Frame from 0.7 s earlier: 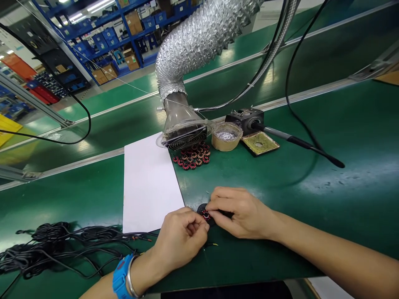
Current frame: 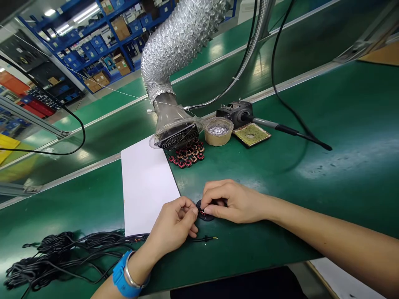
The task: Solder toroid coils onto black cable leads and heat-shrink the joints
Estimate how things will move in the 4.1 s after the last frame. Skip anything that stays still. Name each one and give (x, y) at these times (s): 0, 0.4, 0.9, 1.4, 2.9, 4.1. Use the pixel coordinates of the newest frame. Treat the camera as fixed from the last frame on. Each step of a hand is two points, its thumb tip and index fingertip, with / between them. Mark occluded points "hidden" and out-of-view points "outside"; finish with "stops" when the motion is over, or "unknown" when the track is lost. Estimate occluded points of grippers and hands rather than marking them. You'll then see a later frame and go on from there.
left hand: (198, 207)/(196, 215) (199, 207)/(198, 215) (197, 209)/(197, 218) (202, 207)/(200, 217) (195, 214)/(198, 218) (203, 222)/(205, 222)
right hand: (207, 209)/(202, 211) (207, 210)/(205, 213) (208, 206)/(201, 211) (214, 208)/(203, 208) (206, 208)/(203, 212) (211, 206)/(213, 213)

